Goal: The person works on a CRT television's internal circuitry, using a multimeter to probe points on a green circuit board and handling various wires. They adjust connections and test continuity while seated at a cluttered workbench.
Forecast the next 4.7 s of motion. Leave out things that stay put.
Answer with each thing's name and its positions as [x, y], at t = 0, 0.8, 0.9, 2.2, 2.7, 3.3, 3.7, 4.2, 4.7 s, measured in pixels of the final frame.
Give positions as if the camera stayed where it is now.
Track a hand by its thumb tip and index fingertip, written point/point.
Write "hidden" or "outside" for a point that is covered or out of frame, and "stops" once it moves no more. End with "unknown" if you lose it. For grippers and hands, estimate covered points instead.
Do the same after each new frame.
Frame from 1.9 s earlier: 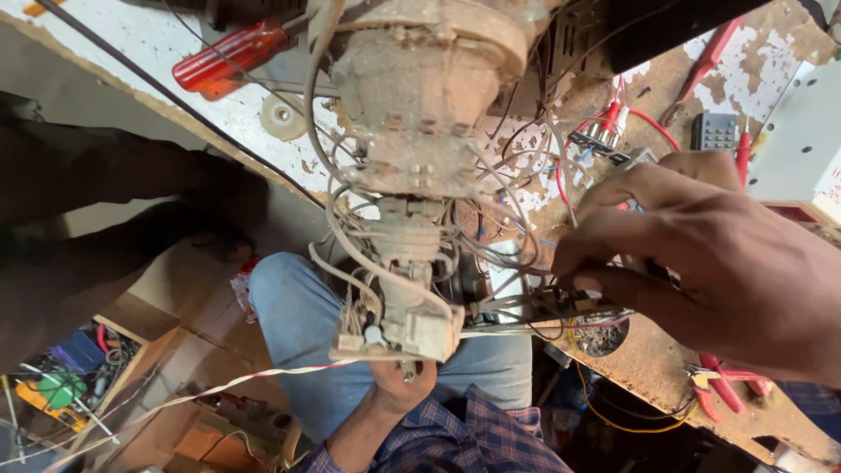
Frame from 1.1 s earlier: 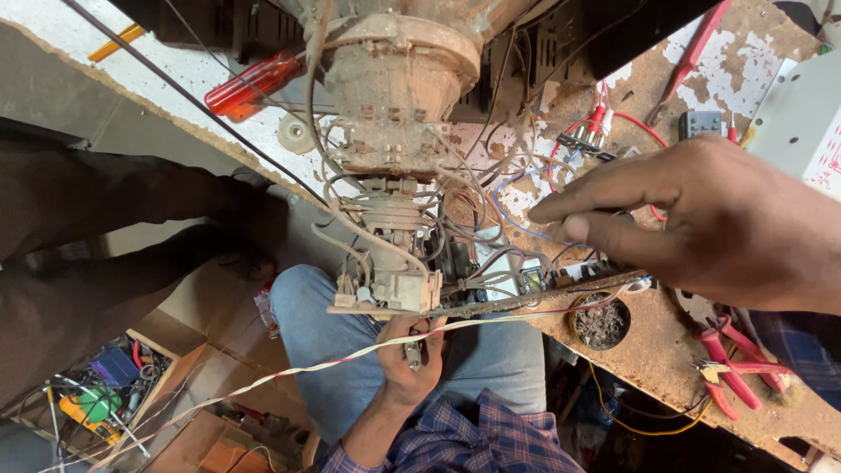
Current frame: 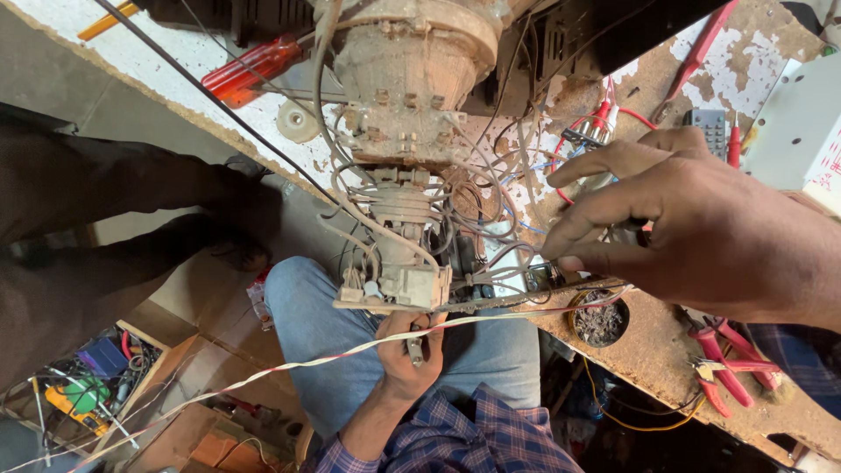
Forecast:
green circuit board: [539, 292] [540, 300] [540, 300] [537, 298] [537, 303] [539, 282] [528, 245] [518, 206] [518, 206]
small metal tool: [415, 347] [415, 347] [416, 346] [417, 346] [415, 345] [416, 346] [424, 345] [415, 337] [531, 391]
left hand: [444, 318]/[425, 329] [442, 320]/[432, 322] [443, 321]/[434, 320] [445, 319]/[431, 325] [443, 321]/[431, 323] [445, 316]/[430, 321] [452, 313]/[441, 300] [439, 318]/[424, 287] [564, 400]/[557, 344]
right hand: [570, 273]/[549, 255] [585, 276]/[560, 264] [579, 278]/[554, 261] [573, 274]/[548, 255] [577, 291]/[562, 275] [585, 281]/[569, 258] [575, 206]/[550, 182] [692, 260]/[689, 224] [526, 409]/[541, 392]

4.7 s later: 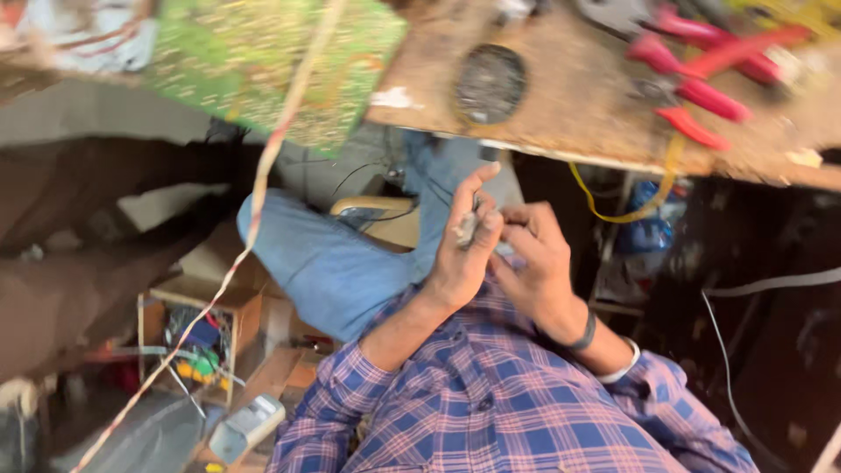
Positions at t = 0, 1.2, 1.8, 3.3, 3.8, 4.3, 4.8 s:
green circuit board: [269, 59] [269, 59] [269, 59] [298, 95] [293, 89] [287, 72] [288, 64]
small metal tool: [467, 227] [515, 227] hidden hidden hidden hidden hidden
left hand: [493, 220]/[489, 170] [515, 233]/[535, 200] [508, 235]/[513, 197] [351, 196]/[348, 186] [356, 189]/[353, 185] stops
right hand: [480, 249]/[485, 225] outside/[828, 233] outside [412, 146]/[414, 132] [433, 47]/[442, 35] outside outside

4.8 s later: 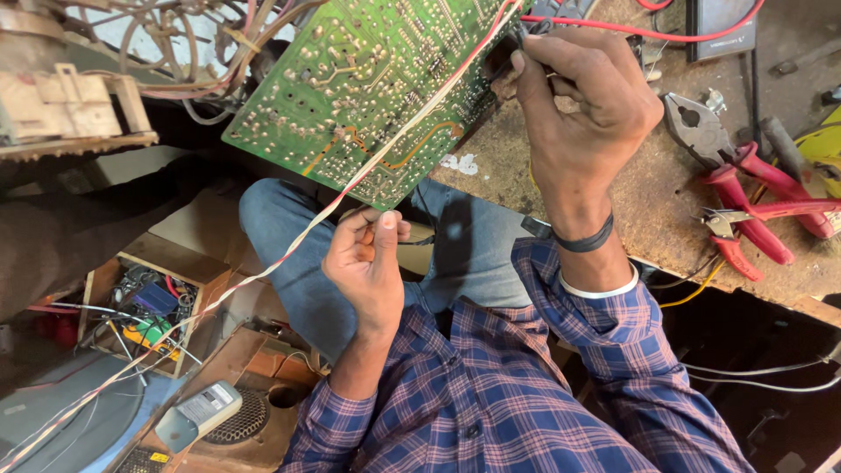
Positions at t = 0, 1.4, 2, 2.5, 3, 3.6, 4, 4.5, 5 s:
green circuit board: [374, 92] [372, 95] [364, 98] [369, 96] [379, 89] [409, 72] [411, 65] [425, 53] [408, 56]
left hand: [389, 218]/[387, 211] [387, 218]/[387, 212] [385, 218]/[385, 212] [387, 219]/[386, 212] [387, 221]/[384, 212] [396, 216]/[392, 210] [400, 214]/[396, 209] [402, 202]/[395, 196] [402, 205]/[397, 202]
right hand: [523, 50]/[535, 36] [518, 44]/[529, 36] [516, 40]/[524, 33] [518, 44]/[526, 35] [516, 43]/[521, 30] [528, 58]/[530, 35] [531, 59]/[533, 35] [530, 51]/[532, 18] [535, 46]/[536, 17]

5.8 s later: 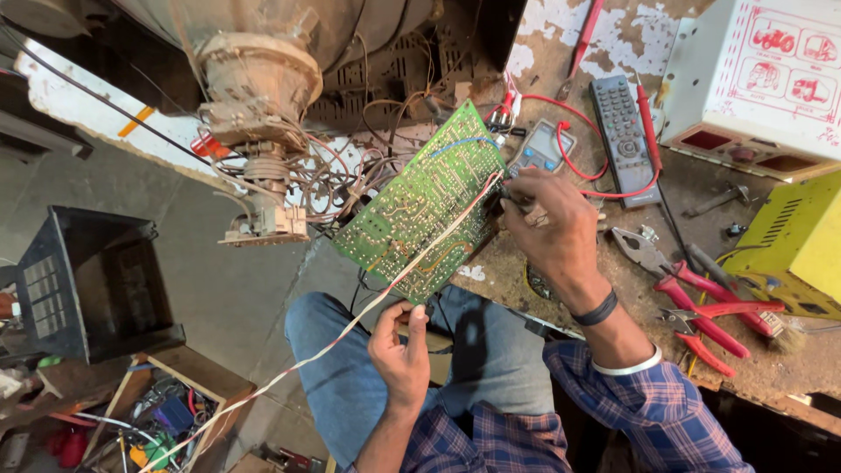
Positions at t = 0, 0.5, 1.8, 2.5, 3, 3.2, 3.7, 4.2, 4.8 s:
right hand: [510, 204]/[514, 184] [512, 201]/[523, 161] [512, 200]/[510, 168] [511, 200]/[512, 166] [510, 203]/[511, 165] [510, 203]/[511, 165] [511, 201]/[512, 164] [508, 203]/[512, 166] [505, 203]/[507, 187]

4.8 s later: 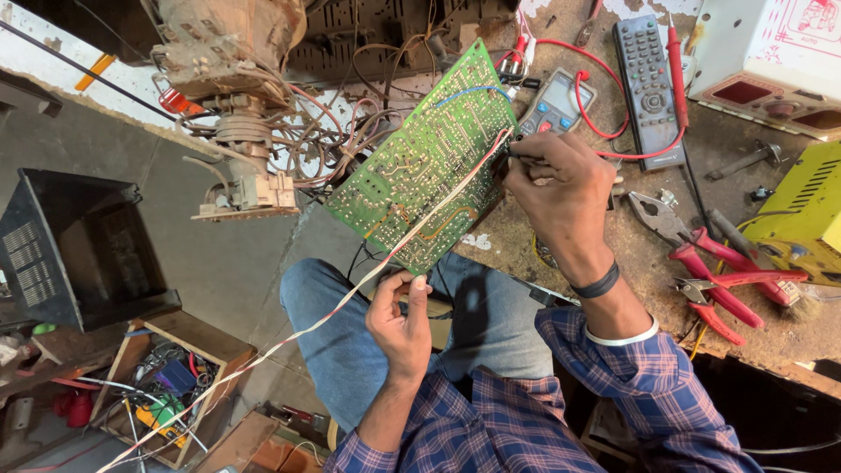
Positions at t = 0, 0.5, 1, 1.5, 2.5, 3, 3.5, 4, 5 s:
RCA socket block: [518, 76] [518, 76] [518, 76] [518, 76] [572, 38] [569, 40] [577, 34] [567, 39] [582, 40]
white RCA plug: [530, 51] [530, 51] [530, 51] [530, 51] [604, 16] [602, 16] hidden hidden [605, 13]
left hand: [422, 281]/[418, 275] [419, 280]/[416, 275] [415, 281]/[412, 274] [419, 287]/[406, 275] [580, 48]/[598, 43] [585, 37]/[598, 31] [593, 37]/[605, 38] [588, 35]/[599, 27] [552, 53]/[574, 32]
right hand: [516, 165]/[518, 147] [532, 153]/[534, 120] [577, 127]/[571, 109] [589, 23]/[582, 29] outside/[609, 17] [598, 13]/[608, 23] outside/[600, 16] outside/[599, 12] outside/[615, 12]

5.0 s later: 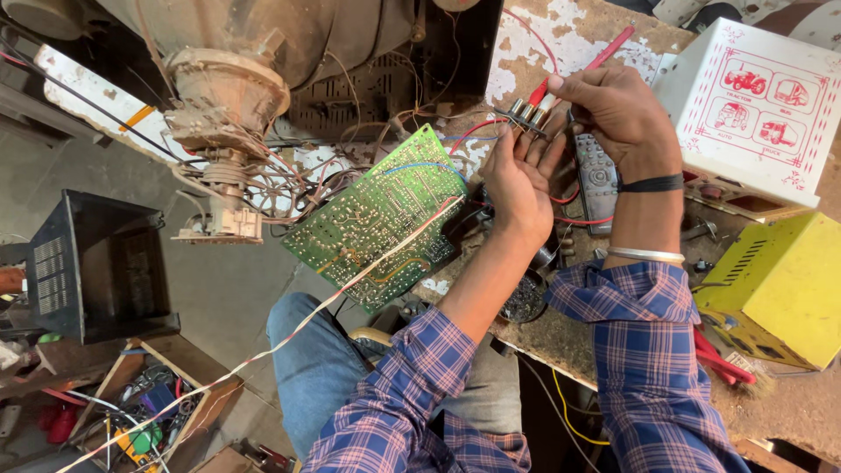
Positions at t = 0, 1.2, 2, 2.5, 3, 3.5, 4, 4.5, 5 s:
RCA socket block: [526, 120] [512, 124] [517, 123] [466, 122] hidden hidden hidden hidden hidden
white RCA plug: [548, 100] [550, 100] [551, 111] [477, 107] hidden hidden hidden hidden hidden
left hand: [505, 128]/[527, 112] [520, 123]/[533, 121] [531, 126]/[537, 114] [550, 221]/[558, 199] [462, 406]/[488, 396] [464, 412]/[493, 395] [478, 407]/[500, 398] [467, 408]/[489, 397] [459, 413]/[479, 400]
right hand: [554, 85]/[559, 99] [552, 83]/[560, 96] [547, 88]/[552, 98] [548, 44]/[548, 43] [368, 167]/[366, 161] [365, 168]/[359, 162] [371, 167]/[367, 164] [358, 161]/[373, 152] [362, 159]/[382, 151]

